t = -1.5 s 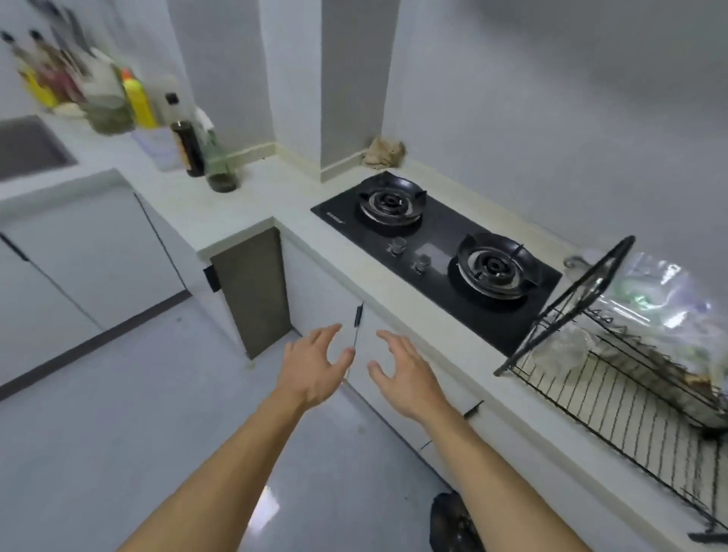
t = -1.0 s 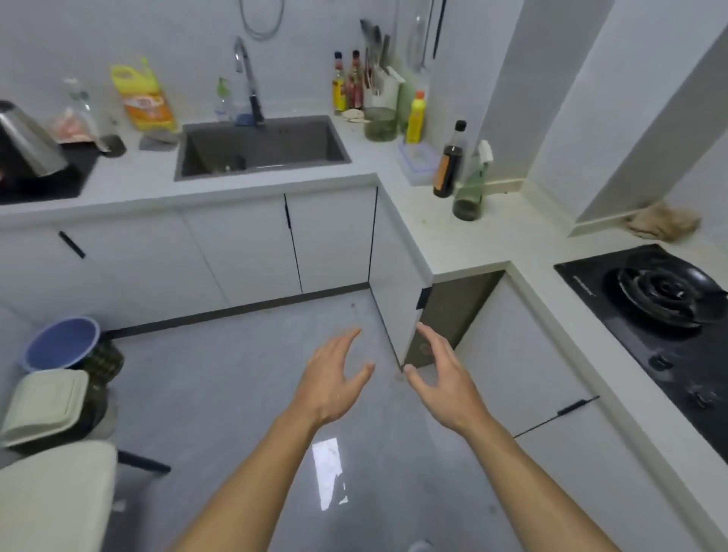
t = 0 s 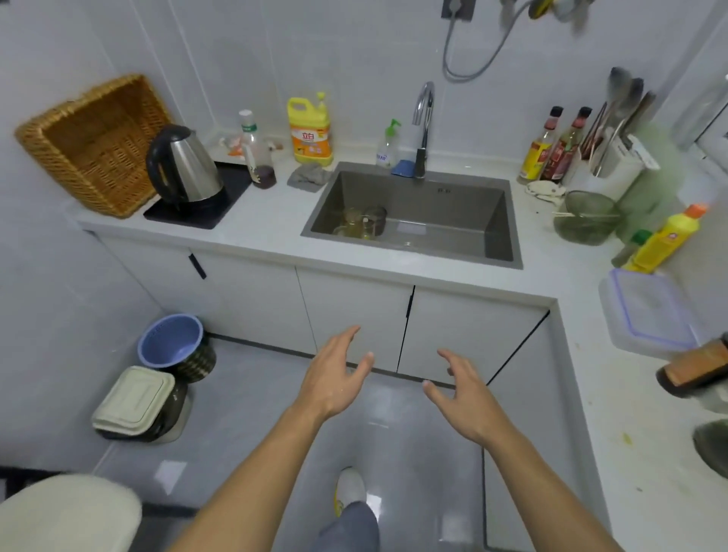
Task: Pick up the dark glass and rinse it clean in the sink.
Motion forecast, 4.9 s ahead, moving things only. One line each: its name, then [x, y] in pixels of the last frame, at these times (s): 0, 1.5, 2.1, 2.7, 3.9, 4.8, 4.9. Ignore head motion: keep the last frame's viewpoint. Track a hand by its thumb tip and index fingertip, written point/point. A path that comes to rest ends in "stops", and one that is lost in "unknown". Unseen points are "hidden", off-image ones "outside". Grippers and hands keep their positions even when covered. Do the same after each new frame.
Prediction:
dark tinted glass: [374, 220] [374, 220] [391, 207] [405, 191] [404, 185] [407, 192] [407, 192]
left hand: [370, 351]/[357, 322] [387, 216]/[371, 196] [398, 210]/[387, 193] [418, 187]/[397, 178] [392, 161]/[402, 181] [395, 170]/[406, 185] [396, 167]/[404, 187]
right hand: [426, 381]/[440, 349] [403, 219]/[408, 212] [415, 177]/[424, 165] [419, 173]/[425, 169] [398, 169]/[411, 177] [399, 175]/[408, 191] [402, 173]/[410, 191]

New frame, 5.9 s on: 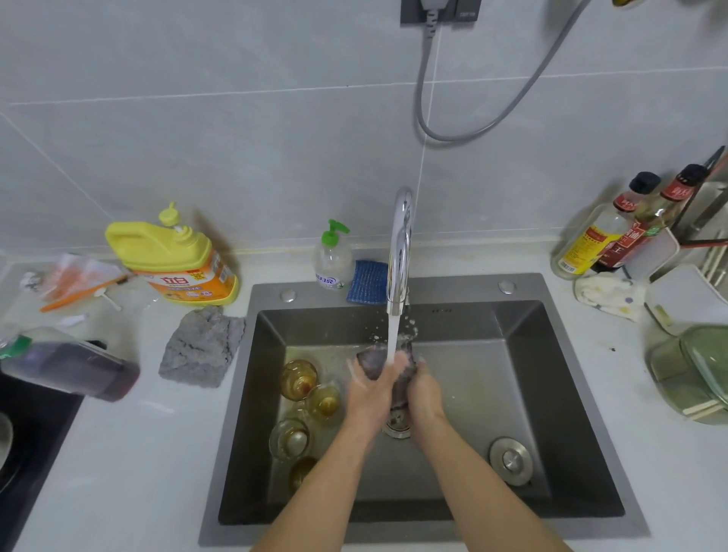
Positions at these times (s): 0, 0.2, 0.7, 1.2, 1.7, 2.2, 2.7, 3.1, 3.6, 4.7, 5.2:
dark tinted glass: [387, 373] [392, 362] [381, 370] [373, 372] [374, 365] [375, 367] [379, 362] [375, 363] [376, 367] [386, 360] [382, 355]
left hand: [409, 353]/[379, 354] [372, 336]/[391, 349] [372, 332]/[367, 351] [377, 331]/[372, 356] [371, 329]/[368, 353] [387, 341]/[378, 350] [388, 340]/[387, 353] [385, 339]/[391, 352] [396, 353]/[373, 351] [385, 341]/[388, 352] [398, 339]/[387, 353]
right hand: [411, 359]/[387, 375] [376, 356]/[400, 340] [399, 353]/[401, 336] [388, 354]/[383, 355] [381, 354]/[385, 341] [387, 354]/[383, 344] [386, 339]/[381, 335] [392, 348]/[384, 347] [409, 357]/[401, 371] [387, 324]/[383, 344] [402, 340]/[394, 335]

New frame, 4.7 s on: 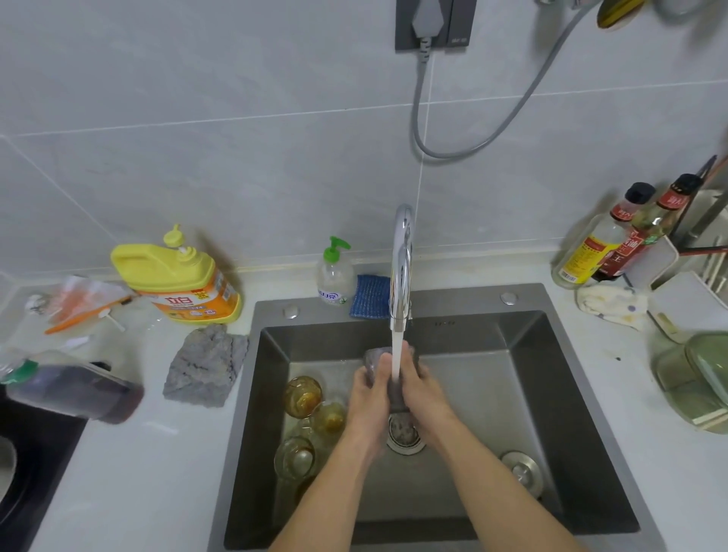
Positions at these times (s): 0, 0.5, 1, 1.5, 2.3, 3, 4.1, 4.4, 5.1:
dark tinted glass: [390, 376] [386, 371] [385, 374] [397, 384] [382, 377] [384, 380] [391, 390] [391, 391] [392, 405]
left hand: [389, 356]/[392, 367] [402, 354]/[392, 368] [351, 363]/[382, 370] [389, 403]/[399, 365] [386, 378]/[361, 353] [384, 362]/[359, 349] [392, 403]/[381, 369] [377, 404]/[379, 370] [379, 380]/[395, 394]
right hand: [390, 340]/[387, 359] [406, 355]/[397, 350] [398, 355]/[400, 335] [396, 398]/[398, 363] [390, 392]/[391, 408] [404, 379]/[402, 377] [407, 392]/[413, 392] [406, 408]/[409, 412] [408, 362]/[395, 374]

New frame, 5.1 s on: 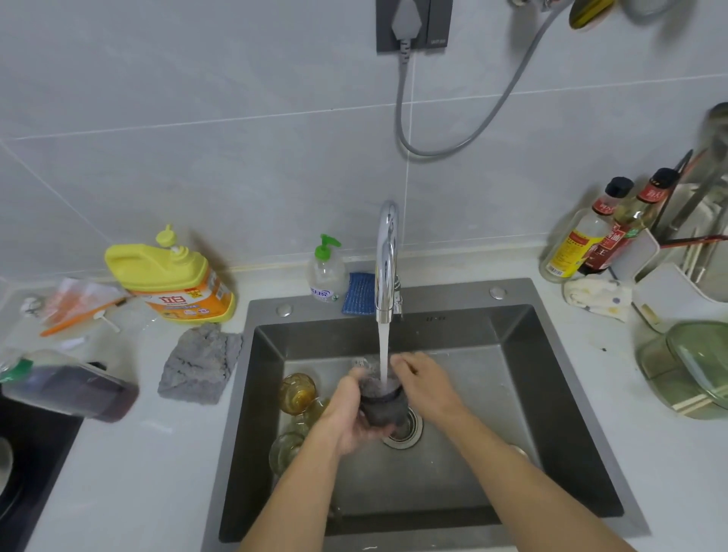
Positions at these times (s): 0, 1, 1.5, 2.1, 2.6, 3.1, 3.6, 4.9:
dark tinted glass: [382, 397] [384, 374] [385, 372] [376, 380] [378, 377] [373, 387] [374, 384] [382, 391]
left hand: [370, 374]/[386, 387] [367, 346]/[385, 360] [370, 342]/[394, 359] [371, 350]/[374, 371] [362, 349]/[384, 370] [372, 356]/[396, 378] [372, 354]/[395, 377] [369, 357]/[386, 380]
right hand: [398, 355]/[385, 368] [378, 346]/[388, 348] [374, 400]/[376, 351] [382, 369]/[377, 385] [365, 387]/[357, 392] [369, 376]/[371, 401] [362, 392]/[363, 411] [371, 406]/[373, 406]

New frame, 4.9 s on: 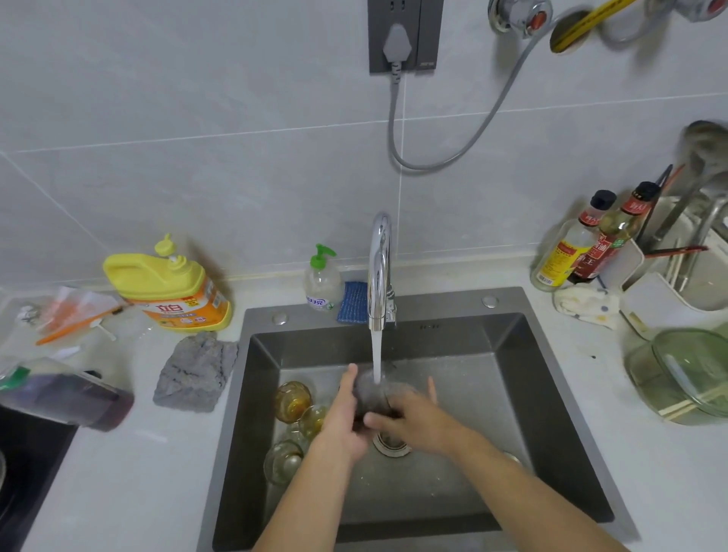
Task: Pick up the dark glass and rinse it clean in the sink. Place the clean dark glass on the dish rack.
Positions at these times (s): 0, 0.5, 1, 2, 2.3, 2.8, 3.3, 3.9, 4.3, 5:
dark tinted glass: [375, 398] [375, 396] [377, 381] [384, 398] [411, 410] [433, 418] [521, 501] hidden hidden hidden
left hand: [363, 364]/[380, 387] [357, 390]/[381, 391] [381, 351]/[393, 381] [396, 364]/[398, 392] [390, 371]/[421, 405] [452, 402]/[410, 376] [507, 537]/[518, 437] unknown
right hand: [365, 413]/[367, 413] [370, 384]/[379, 379] [376, 372]/[397, 353] [382, 350]/[382, 366] [399, 369]/[396, 400] [447, 393]/[427, 394] [509, 534]/[544, 478] unknown

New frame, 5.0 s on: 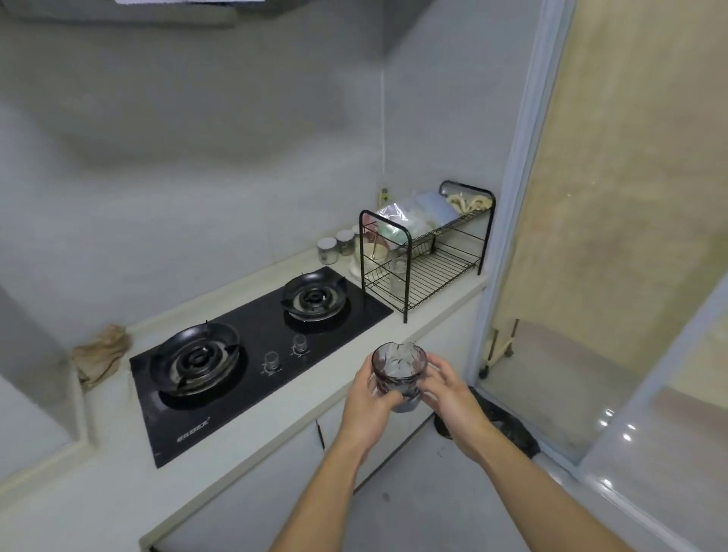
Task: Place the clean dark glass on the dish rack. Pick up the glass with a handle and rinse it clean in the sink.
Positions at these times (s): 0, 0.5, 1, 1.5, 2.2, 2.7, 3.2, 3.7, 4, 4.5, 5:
dark tinted glass: [399, 374] [472, 282] [447, 259] [432, 261] [430, 250] [437, 251] hidden hidden hidden hidden hidden
left hand: [404, 401]/[398, 356] [473, 297]/[459, 277] [436, 265]/[433, 271] [428, 283]/[431, 277] [431, 266]/[420, 267] [426, 304]/[404, 305] [423, 517]/outside outside unknown
right hand: [419, 388]/[414, 359] [481, 289]/[470, 277] [445, 258]/[447, 259] [428, 258]/[430, 268] [430, 259]/[431, 260] [431, 302]/[422, 302] [422, 481]/[386, 479] outside outside unknown

